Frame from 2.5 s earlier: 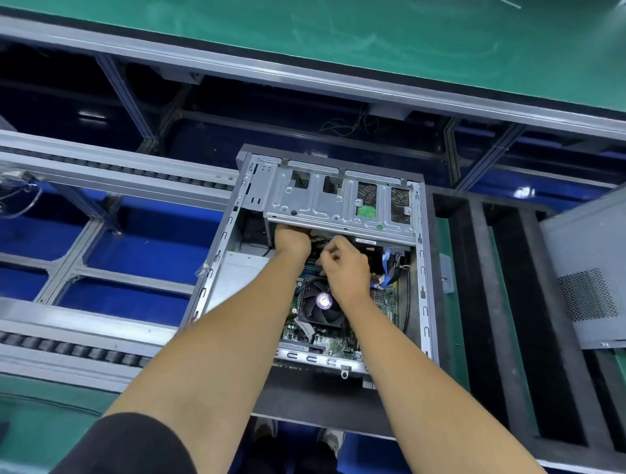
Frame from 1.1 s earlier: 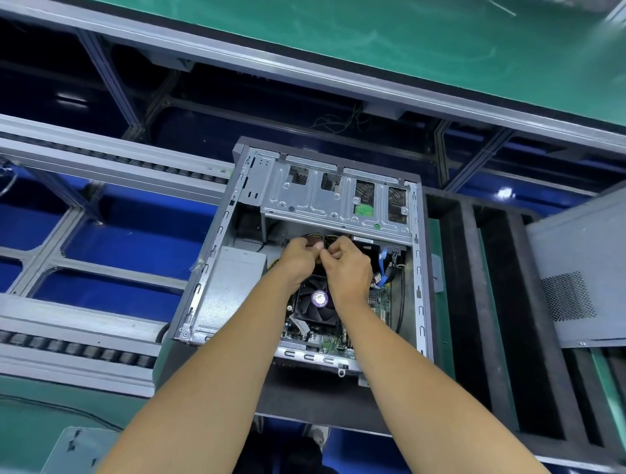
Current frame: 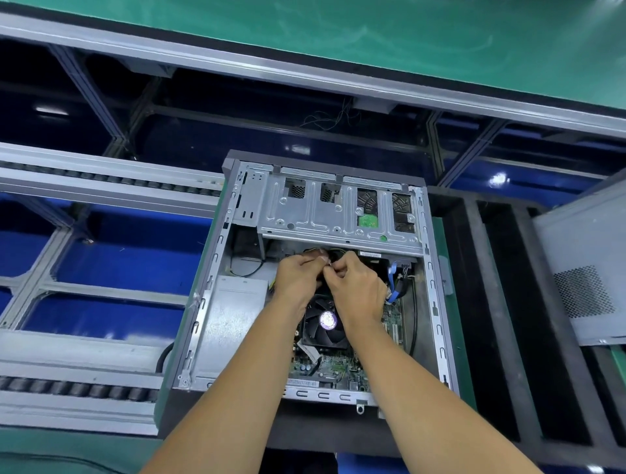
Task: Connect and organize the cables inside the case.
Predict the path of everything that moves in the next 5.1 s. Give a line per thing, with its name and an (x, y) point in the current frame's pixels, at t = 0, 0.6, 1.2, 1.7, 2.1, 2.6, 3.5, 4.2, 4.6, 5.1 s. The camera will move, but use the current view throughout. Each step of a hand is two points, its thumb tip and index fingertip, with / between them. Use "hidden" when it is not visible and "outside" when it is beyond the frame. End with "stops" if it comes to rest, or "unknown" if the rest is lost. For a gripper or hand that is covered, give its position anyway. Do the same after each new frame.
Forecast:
bundle of internal cables: (321, 257) (323, 256) (324, 256) (323, 255) (323, 255) (323, 256) (322, 257) (325, 256) (308, 252) (312, 252)
left hand: (324, 258)/(327, 259) (324, 259)/(327, 261) (324, 258)/(326, 260) (328, 261)/(329, 259) (330, 261)/(334, 261) (326, 259)/(323, 259) (326, 265)/(326, 264) (322, 263)/(335, 263) (300, 266)/(306, 267) (301, 257)/(310, 251)
right hand: (328, 266)/(336, 270) (328, 265)/(339, 269) (329, 265)/(339, 268) (330, 264)/(338, 268) (327, 267)/(337, 268) (335, 269)/(332, 267) (333, 264)/(339, 259) (338, 266)/(342, 261) (328, 267)/(328, 260) (333, 269)/(332, 263)

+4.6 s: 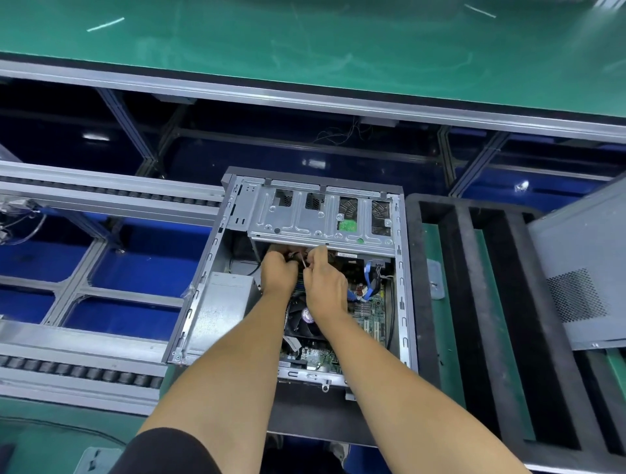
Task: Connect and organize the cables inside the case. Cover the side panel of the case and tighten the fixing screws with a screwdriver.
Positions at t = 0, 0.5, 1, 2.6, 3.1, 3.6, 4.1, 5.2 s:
gray vented side panel: (589, 266) (589, 266) (589, 266) outside (603, 223) (584, 185) (350, 191) (303, 295)
bundle of internal cables: (297, 255) (301, 255) (300, 260) (328, 270) (328, 270) (328, 270) (328, 270) hidden
left hand: (290, 268)/(296, 269) (291, 259)/(299, 255) (292, 270)/(291, 265) (537, 255)/(522, 265) outside outside/(621, 166) (307, 245)/(299, 228) (312, 407)/(287, 388)
right hand: (313, 268)/(313, 262) (316, 270)/(315, 264) (312, 264)/(309, 264) outside outside outside (452, 305)/(447, 289) (337, 354)/(343, 312)

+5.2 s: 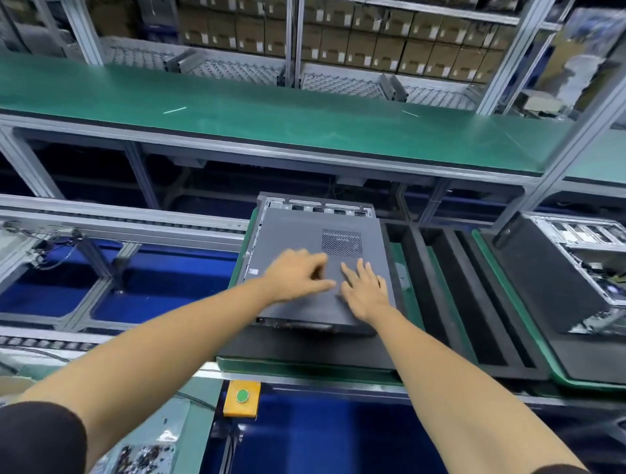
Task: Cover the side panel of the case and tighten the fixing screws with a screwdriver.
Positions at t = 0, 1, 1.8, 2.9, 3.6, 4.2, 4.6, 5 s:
left hand: (337, 282)/(321, 279) (268, 296)/(295, 273) (245, 297)/(291, 279) (279, 300)/(276, 261) (280, 295)/(255, 250) (273, 297)/(261, 253) (293, 290)/(268, 266) (412, 294)/(405, 282)
right hand: (343, 283)/(344, 263) (352, 272)/(361, 253) (351, 274)/(356, 253) (354, 303)/(346, 265) (368, 310)/(385, 272) (373, 304)/(391, 269) (396, 310)/(404, 288) (455, 315)/(441, 316)

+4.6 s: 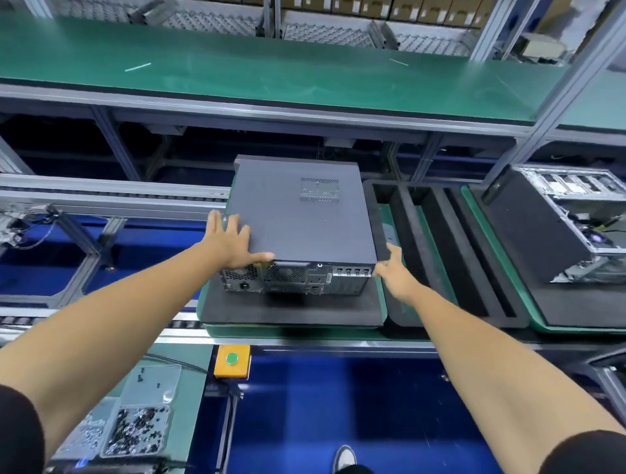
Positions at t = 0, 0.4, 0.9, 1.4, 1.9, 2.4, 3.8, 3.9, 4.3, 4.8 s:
left hand: (272, 253)/(247, 232) (394, 252)/(389, 241) (406, 268)/(399, 259) (398, 273)/(399, 273) (389, 251)/(391, 254) (397, 270)/(398, 271) (394, 315)/(396, 314) (393, 317)/(396, 315) (392, 311)/(395, 311) (405, 301)/(394, 299)
right hand: (378, 269)/(387, 247) (439, 271)/(425, 273) (428, 263)/(420, 261) (429, 266)/(419, 258) stops

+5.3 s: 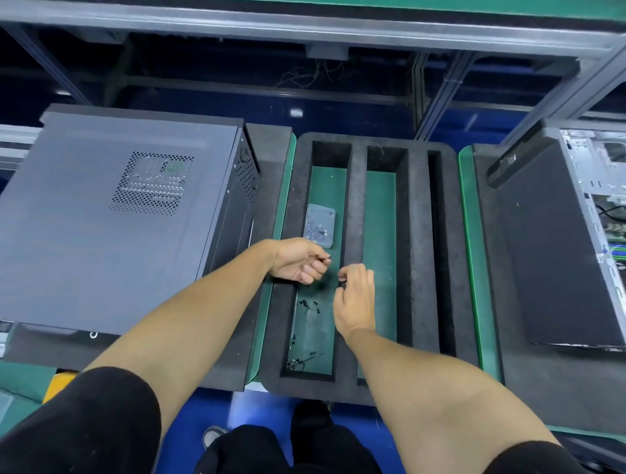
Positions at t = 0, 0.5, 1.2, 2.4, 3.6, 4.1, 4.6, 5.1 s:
orange and black screwdriver: (242, 257) (242, 257) (242, 257) (242, 257) (205, 291) (189, 335) (86, 471) outside
left hand: (326, 260)/(323, 262) (323, 288)/(312, 301) (304, 288)/(308, 291) (326, 278)/(311, 285) (254, 310)/(258, 312) (240, 352)/(245, 348) (136, 366)/(135, 366) (77, 362)/(88, 357)
right hand: (347, 291)/(339, 280) (347, 291)/(338, 282) (350, 293)/(338, 282) (348, 292)/(342, 279) (258, 281)/(246, 275) (255, 306)/(247, 311) (211, 387)/(211, 400) (82, 447)/(67, 459)

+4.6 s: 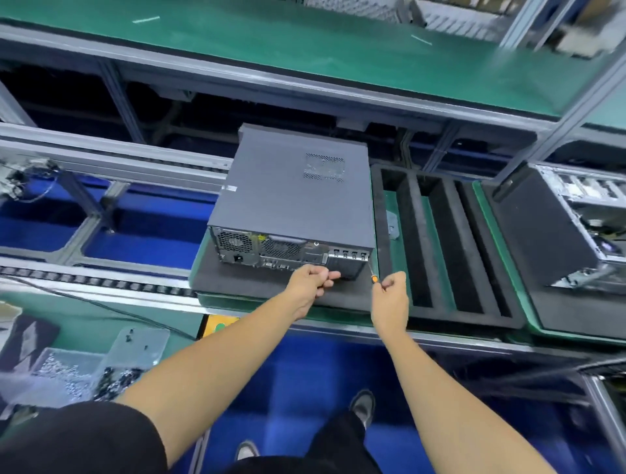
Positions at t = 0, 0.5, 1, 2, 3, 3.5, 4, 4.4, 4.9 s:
orange and black screwdriver: (376, 280) (295, 303) (268, 301) (219, 275) (214, 264) (206, 265) (210, 268) (213, 268) (216, 269)
small fixing screw: hidden (296, 264) (267, 258) (258, 240) stops
left hand: (325, 275)/(326, 274) (293, 267)/(297, 266) (263, 256)/(270, 256) (257, 242)/(266, 244) (251, 239)/(264, 243) (256, 241)/(267, 253) stops
right hand: (379, 286)/(386, 289) (324, 304)/(326, 302) (301, 294)/(299, 292) (268, 282)/(268, 290) (258, 286)/(260, 291) (257, 285)/(248, 289) stops

